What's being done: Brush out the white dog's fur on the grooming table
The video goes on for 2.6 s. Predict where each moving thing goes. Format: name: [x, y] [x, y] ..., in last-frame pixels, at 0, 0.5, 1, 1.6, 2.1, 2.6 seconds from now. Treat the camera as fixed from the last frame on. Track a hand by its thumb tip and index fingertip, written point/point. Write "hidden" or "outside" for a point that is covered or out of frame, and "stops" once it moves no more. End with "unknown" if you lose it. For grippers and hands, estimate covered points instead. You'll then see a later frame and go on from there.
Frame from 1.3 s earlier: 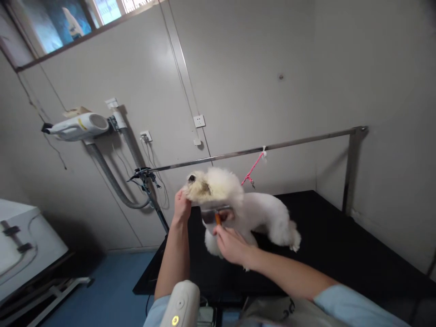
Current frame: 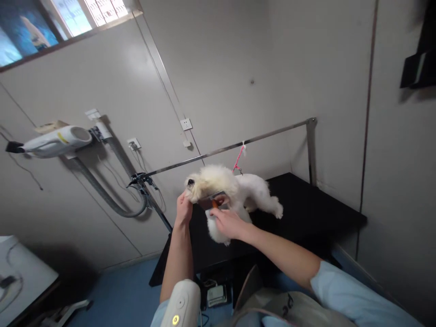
slicker brush with orange wooden handle: [214, 203] [216, 220] [218, 210] [212, 204] [215, 216] [218, 228]

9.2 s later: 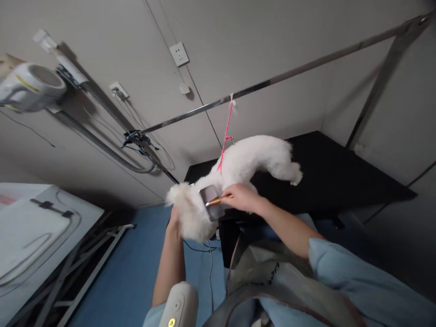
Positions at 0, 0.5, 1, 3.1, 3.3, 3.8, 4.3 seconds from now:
slicker brush with orange wooden handle: [213, 202] [232, 195] [214, 213] [217, 210] [223, 191] [221, 212] [219, 209]
fluffy white dog: hidden [235, 171] [236, 169] [238, 164] stops
right hand: [225, 200]/[227, 202] [231, 203]/[231, 204] [224, 223]/[225, 228] [225, 199]/[229, 198] [227, 193]/[230, 194] [230, 203]/[233, 205] [227, 198]/[229, 197]

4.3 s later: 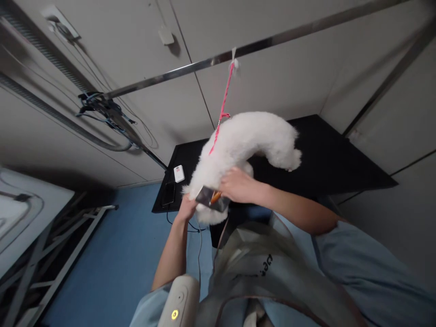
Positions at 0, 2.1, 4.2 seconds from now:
slicker brush with orange wooden handle: [214, 198] [215, 224] [217, 209]
right hand: [223, 185]/[225, 184] [213, 247]/[217, 248] [224, 231]/[227, 232]

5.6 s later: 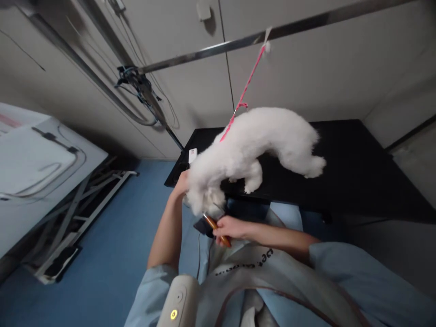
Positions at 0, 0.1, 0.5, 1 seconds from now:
slicker brush with orange wooden handle: [211, 223] [208, 208] [216, 207] [217, 222]
right hand: [211, 231]/[214, 234] [211, 223]/[215, 225] [213, 221]/[218, 223] [215, 237]/[215, 238]

